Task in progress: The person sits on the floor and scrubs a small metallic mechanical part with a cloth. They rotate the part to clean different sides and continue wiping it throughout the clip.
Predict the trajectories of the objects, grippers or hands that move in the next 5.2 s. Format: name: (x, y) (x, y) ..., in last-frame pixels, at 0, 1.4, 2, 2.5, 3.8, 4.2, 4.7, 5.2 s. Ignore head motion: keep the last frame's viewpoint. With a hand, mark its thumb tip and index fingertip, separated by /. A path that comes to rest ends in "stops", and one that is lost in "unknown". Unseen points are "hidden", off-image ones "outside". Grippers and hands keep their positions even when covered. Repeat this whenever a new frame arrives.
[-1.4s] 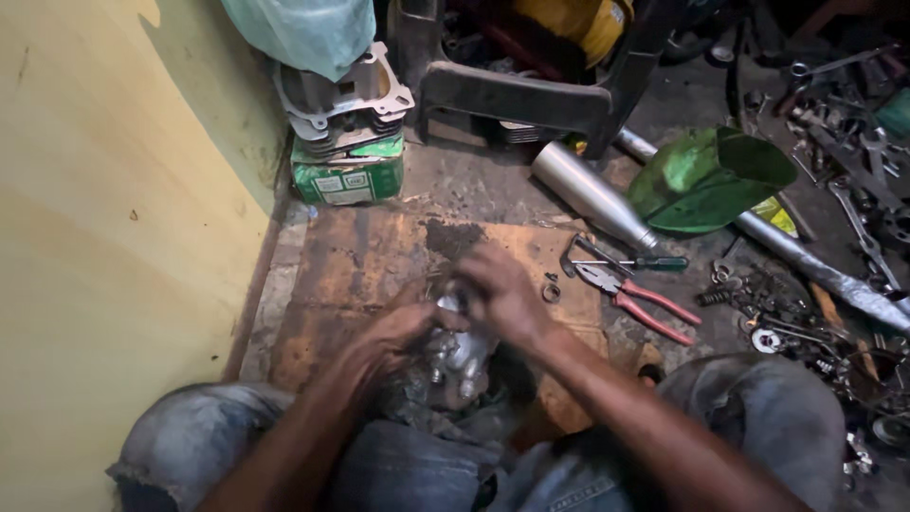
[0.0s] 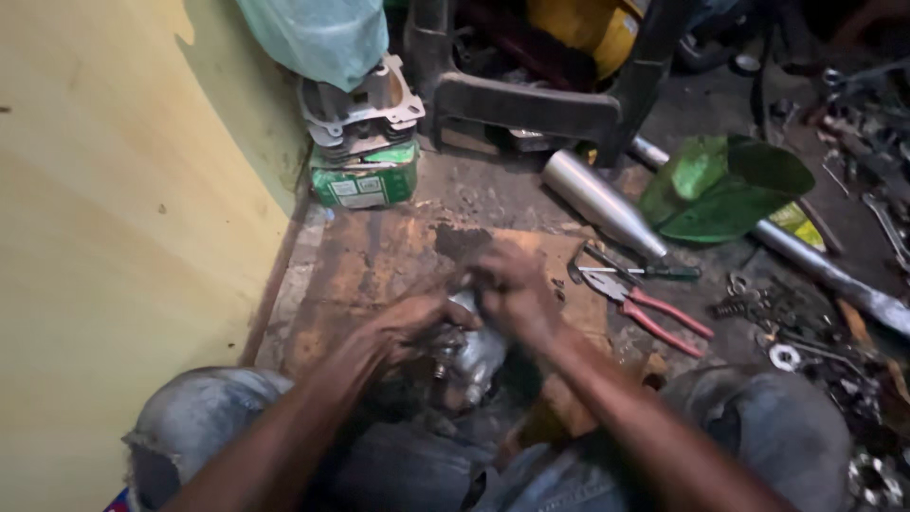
small silver metal part: (466, 346) (448, 301) (458, 329) (467, 330) (475, 327) stops
dark greasy cloth: (512, 358) (481, 285) (503, 350) (510, 345) (506, 360) (507, 357) (525, 350) (512, 356)
left hand: (475, 322)/(483, 291) (465, 312)/(437, 257) (452, 347)/(441, 333) (469, 339)/(455, 339) (475, 352)/(460, 329) (481, 355)/(465, 323) (477, 351)/(458, 323) (477, 358)/(457, 328)
right hand: (472, 279)/(461, 262) (454, 275)/(457, 262) (486, 267)/(497, 265) (486, 261)/(495, 254) (475, 280)/(483, 262) (484, 278)/(495, 272) (503, 271)/(515, 268) (484, 280)/(492, 272)

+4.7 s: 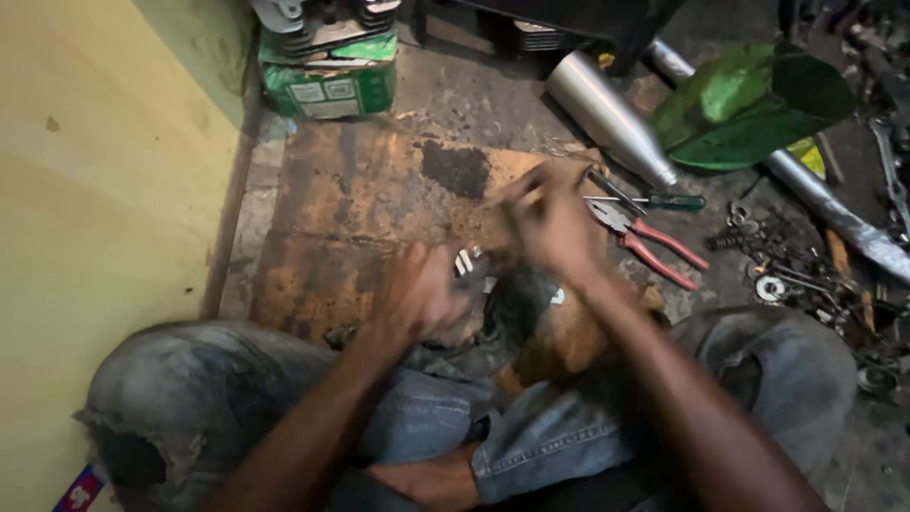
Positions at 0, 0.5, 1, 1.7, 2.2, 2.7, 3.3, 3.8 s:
small silver metal part: (466, 267) (465, 271) (450, 262) (440, 253) (454, 259) (456, 255) (447, 248) (445, 252)
dark greasy cloth: (522, 294) (508, 301) (508, 301) (486, 294) (497, 292) (509, 293) (485, 275) (484, 275)
left hand: (467, 292)/(445, 260) (466, 299)/(443, 266) (456, 285)/(432, 262) (446, 268)/(433, 247) (456, 288)/(435, 258) (470, 266)/(434, 256) (451, 271)/(427, 238) (449, 277)/(422, 248)
right hand: (503, 206)/(516, 202) (480, 215)/(488, 205) (464, 237)/(462, 203) (460, 236)/(467, 235) (454, 213)/(470, 206) (477, 190)/(493, 190) (481, 245)/(468, 231) (475, 245)/(457, 224)

